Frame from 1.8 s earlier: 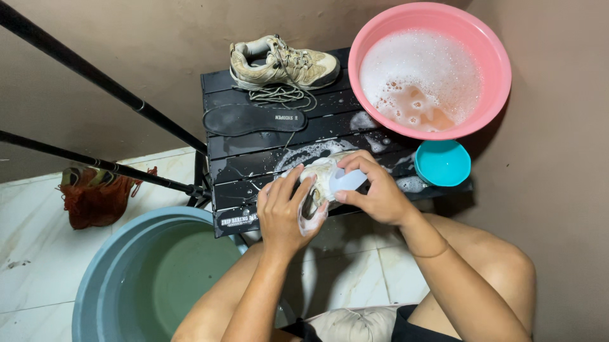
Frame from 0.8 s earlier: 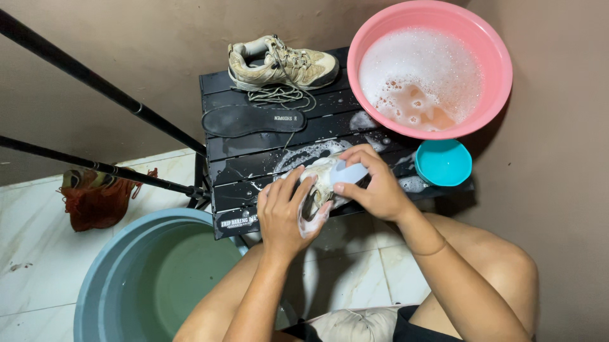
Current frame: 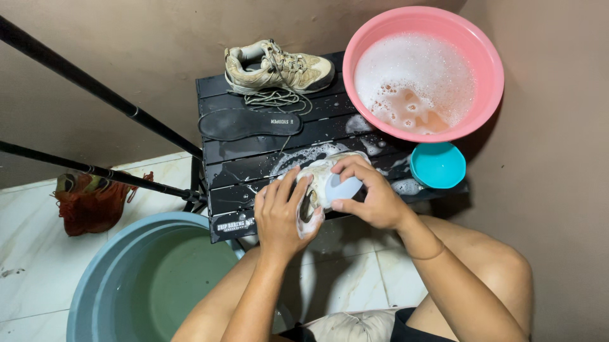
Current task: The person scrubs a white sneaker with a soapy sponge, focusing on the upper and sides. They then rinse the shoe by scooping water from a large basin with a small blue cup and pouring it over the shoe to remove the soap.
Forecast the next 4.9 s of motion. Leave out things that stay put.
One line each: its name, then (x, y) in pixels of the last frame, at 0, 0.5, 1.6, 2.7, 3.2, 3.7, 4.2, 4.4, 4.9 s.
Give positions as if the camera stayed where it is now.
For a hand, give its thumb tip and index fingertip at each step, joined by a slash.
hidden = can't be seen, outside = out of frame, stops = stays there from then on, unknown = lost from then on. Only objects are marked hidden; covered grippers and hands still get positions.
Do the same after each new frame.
pale blue scrub brush: (343, 188) (341, 189) (354, 174) (349, 184) (354, 178) (354, 176) (355, 173) (348, 183) (345, 190)
right hand: (330, 205)/(343, 186) (329, 207)/(341, 187) (340, 184)/(358, 174) (336, 196)/(353, 184) (341, 189)/(360, 179) (342, 181)/(359, 175) (343, 178)/(360, 170) (335, 192)/(353, 180) (335, 202)/(351, 190)

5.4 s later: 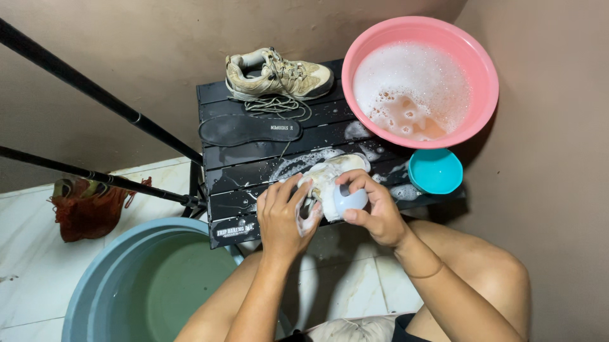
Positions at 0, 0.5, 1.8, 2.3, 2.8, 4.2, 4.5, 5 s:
pale blue scrub brush: (346, 200) (418, 113) (343, 193) (353, 175) (357, 173) (347, 172) (320, 209) (356, 174)
left hand: (319, 205)/(310, 185) (323, 210)/(310, 183) (319, 207)/(309, 181) (320, 211)/(311, 183) (325, 201)/(311, 185) (330, 203)/(307, 164) (320, 209)/(314, 168) (319, 207)/(313, 177)
right hand: (339, 213)/(351, 200) (408, 125)/(424, 109) (331, 207)/(349, 194) (340, 182)/(360, 174) (344, 177)/(365, 173) (334, 182)/(353, 165) (307, 231)/(318, 206) (346, 183)/(357, 166)

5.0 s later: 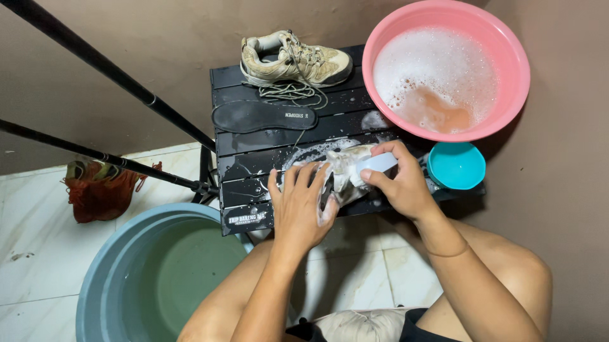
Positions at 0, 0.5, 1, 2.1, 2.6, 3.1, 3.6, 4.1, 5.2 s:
soapy white sneaker: (333, 179) (334, 178) (334, 181) (324, 197) stops
pale blue scrub brush: (373, 166) (394, 154) (431, 103) (370, 172) (362, 163) (355, 167) (347, 176) (341, 180) (338, 167)
left hand: (334, 199)/(329, 168) (356, 174)/(350, 149) (360, 180)/(355, 154) (350, 208)/(344, 172) (350, 205)/(323, 154) (347, 207)/(324, 187) (343, 207)/(325, 178) (344, 199)/(314, 157) (348, 205)/(299, 155)
right hand: (363, 175)/(375, 158) (388, 155)/(395, 140) (414, 109)/(437, 93) (359, 184)/(374, 166) (350, 172)/(370, 151) (345, 178)/(360, 155) (337, 192)/(345, 162) (327, 197)/(338, 170) (331, 183)/(337, 157)

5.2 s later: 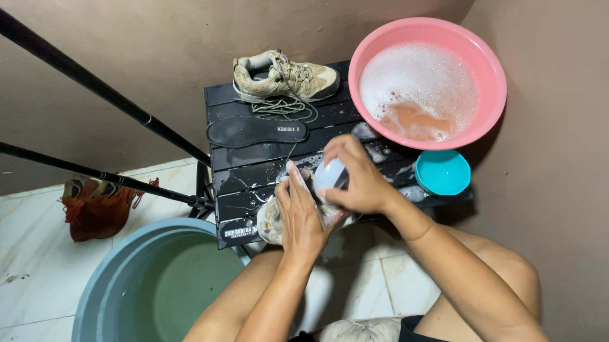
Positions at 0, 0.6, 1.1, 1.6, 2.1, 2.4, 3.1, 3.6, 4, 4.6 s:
pale blue scrub brush: (329, 177) (342, 191) (341, 194) (345, 188) (342, 193) (347, 178) (344, 206) (348, 197) (371, 186) (361, 194)
left hand: (341, 214)/(291, 167) (342, 213)/(318, 177) (341, 214)/(319, 175) (343, 211)/(321, 176) (341, 214)/(321, 175) (345, 212)/(320, 176) (341, 218)/(320, 179) (341, 219)/(331, 178) (342, 212)/(339, 179) (346, 225)/(331, 176)
right hand: (323, 193)/(327, 167) (337, 209)/(345, 184) (334, 215)/(347, 187) (339, 204)/(352, 182) (333, 212)/(350, 188) (340, 187)/(358, 169) (339, 230)/(354, 205) (342, 218)/(358, 195) (354, 199)/(375, 185) (351, 203)/(372, 191)

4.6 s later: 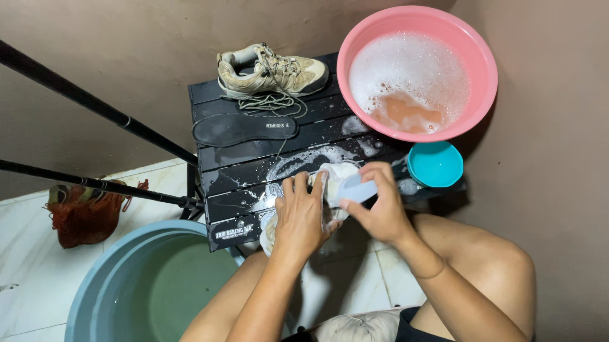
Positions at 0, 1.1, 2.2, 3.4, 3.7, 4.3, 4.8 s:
soapy white sneaker: (311, 204) (328, 210) (329, 211) (332, 211) stops
pale blue scrub brush: (352, 191) (356, 184) (345, 192) (360, 171) (360, 171) (356, 175) (357, 176)
left hand: (338, 224)/(321, 174) (322, 204)/(314, 174) (310, 181)/(313, 173) (319, 183)/(309, 162) (326, 191)/(326, 177) stops
right hand: (343, 201)/(363, 188) (346, 191)/(366, 182) (334, 211)/(351, 186) (350, 176)/(371, 165) (349, 176)/(368, 165) (346, 187)/(367, 171) (348, 185)/(370, 172)

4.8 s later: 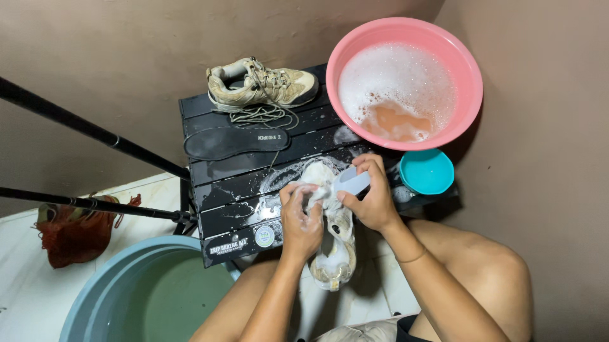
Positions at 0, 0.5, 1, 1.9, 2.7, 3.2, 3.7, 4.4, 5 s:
soapy white sneaker: (328, 222) (327, 222) (327, 223) (318, 213) (309, 208) (308, 206) (307, 204) stops
pale blue scrub brush: (349, 184) (343, 193) (351, 190) (358, 205) (341, 196) (342, 193) (340, 200) (352, 186) (352, 191)
left hand: (317, 201)/(317, 189) (318, 203)/(318, 190) (318, 200)/(319, 194) (315, 211)/(286, 188) (325, 241)/(306, 205) (323, 238)/(310, 203) (323, 238)/(311, 203) (332, 240)/(280, 186) (310, 221)/(299, 212)
right hand: (340, 193)/(361, 179) (333, 208)/(355, 189) (343, 196)/(363, 186) (357, 201)/(362, 198) (332, 205)/(349, 191) (334, 201)/(351, 188) (331, 211)/(346, 197) (340, 194)/(358, 185) (349, 190)/(355, 188)

